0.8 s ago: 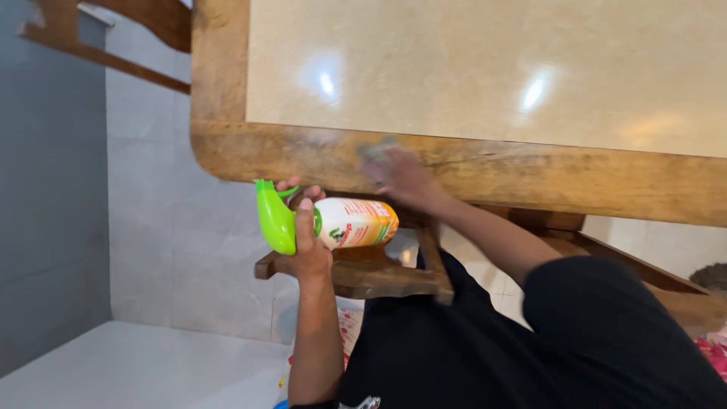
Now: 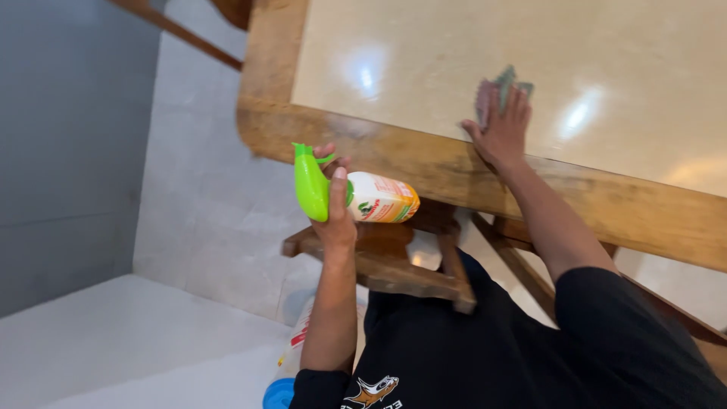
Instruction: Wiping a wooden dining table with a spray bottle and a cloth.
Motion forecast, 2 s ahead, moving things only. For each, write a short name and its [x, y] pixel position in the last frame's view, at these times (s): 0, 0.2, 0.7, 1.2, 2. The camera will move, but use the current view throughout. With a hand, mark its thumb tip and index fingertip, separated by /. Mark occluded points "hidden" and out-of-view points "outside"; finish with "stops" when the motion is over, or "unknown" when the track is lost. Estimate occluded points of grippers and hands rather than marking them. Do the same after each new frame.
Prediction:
spray bottle with green trigger head: [358, 195] [299, 194] [263, 189] [258, 179] [167, 138]
grey-green and pink cloth: [502, 97] [406, 85] [350, 125] [418, 152] [262, 88]
left hand: [339, 172]/[315, 147] [282, 178]/[262, 154] [254, 169]/[241, 146] [250, 153]/[239, 133] [173, 121]/[165, 94]
right hand: [463, 122]/[498, 84] [378, 123]/[398, 79] [344, 159]/[346, 125] [397, 182]/[413, 143] [258, 114]/[258, 84]

